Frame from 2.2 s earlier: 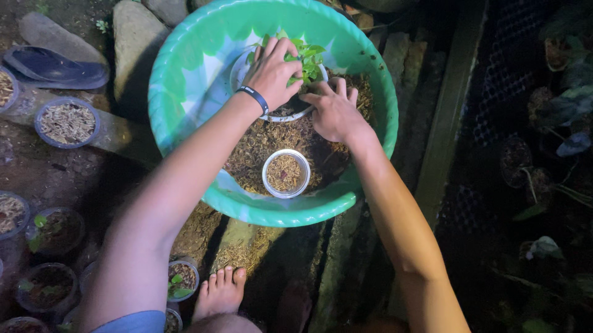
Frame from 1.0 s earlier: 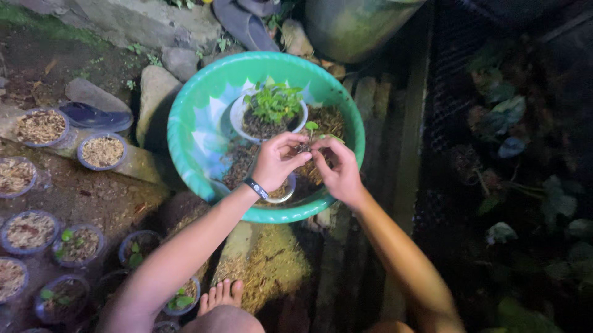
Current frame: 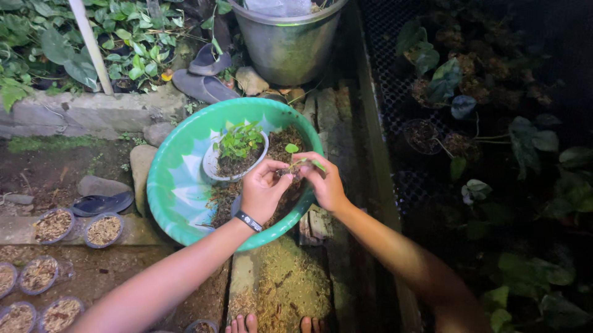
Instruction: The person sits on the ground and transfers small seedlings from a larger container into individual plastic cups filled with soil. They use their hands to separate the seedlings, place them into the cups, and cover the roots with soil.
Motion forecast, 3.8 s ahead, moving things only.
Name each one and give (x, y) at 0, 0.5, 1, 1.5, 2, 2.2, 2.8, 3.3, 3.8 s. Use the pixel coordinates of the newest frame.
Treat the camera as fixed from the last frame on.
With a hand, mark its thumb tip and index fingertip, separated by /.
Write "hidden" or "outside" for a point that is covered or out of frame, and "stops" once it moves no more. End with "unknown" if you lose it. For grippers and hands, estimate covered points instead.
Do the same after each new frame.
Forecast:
small two-leaf green seedling: (297, 162) (294, 162) (285, 160) (288, 163) (279, 156) (282, 157) (278, 155) (283, 158) (283, 158)
left hand: (290, 176)/(287, 168) (287, 178)/(283, 168) (279, 174)/(274, 166) (284, 176)/(283, 169) (279, 169)/(277, 164) (283, 169)/(282, 165) (281, 166)/(281, 160) (285, 170)/(284, 162) (285, 170)/(284, 160)
right hand: (300, 170)/(295, 162) (295, 168)/(294, 168) (291, 174)/(289, 157) (292, 174)/(290, 170) (299, 171)/(297, 156) (292, 180)/(291, 160) (297, 171)/(297, 166) stops

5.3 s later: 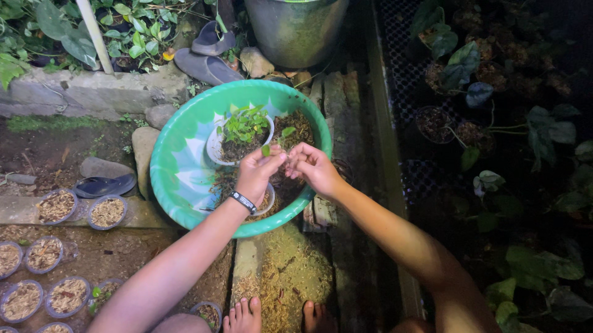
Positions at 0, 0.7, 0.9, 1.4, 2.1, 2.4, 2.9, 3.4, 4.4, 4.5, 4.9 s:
small two-leaf green seedling: (280, 146) (289, 148) (298, 153) (311, 143) (307, 148) (296, 153) (290, 154) (286, 160) (264, 201) (264, 201) (270, 202)
left hand: (282, 157)/(281, 150) (283, 159)/(284, 154) (287, 164)/(284, 158) (285, 178)/(290, 168) (293, 185)/(290, 173) (292, 174)/(282, 160) (284, 169)/(281, 165) (282, 170)/(282, 164) (258, 203)/(256, 188) (257, 203)/(254, 189) (263, 204)/(263, 192)
right hand: (292, 165)/(290, 158) (296, 160)/(295, 151) (293, 163)/(294, 158) (303, 155)/(307, 154) (302, 158)/(305, 154) (294, 164)/(299, 160) (294, 168)/(292, 161) (288, 171)/(290, 171) (286, 188)/(282, 183) (285, 189)/(281, 183) (283, 195)/(278, 186)

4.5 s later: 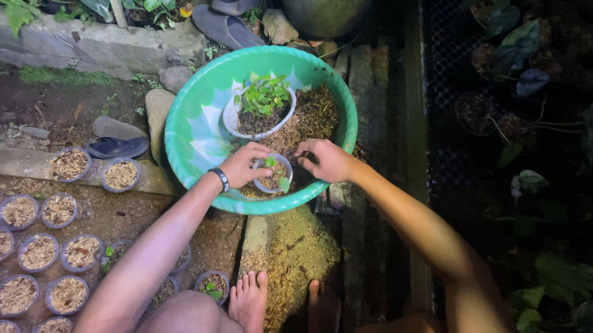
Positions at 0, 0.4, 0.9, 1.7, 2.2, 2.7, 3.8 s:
right hand: (301, 164)/(297, 157) (298, 169)/(293, 160) (294, 168)/(289, 159) (296, 167)/(288, 159) (284, 177)/(286, 157) (284, 174)/(282, 159) (285, 170)/(282, 158)

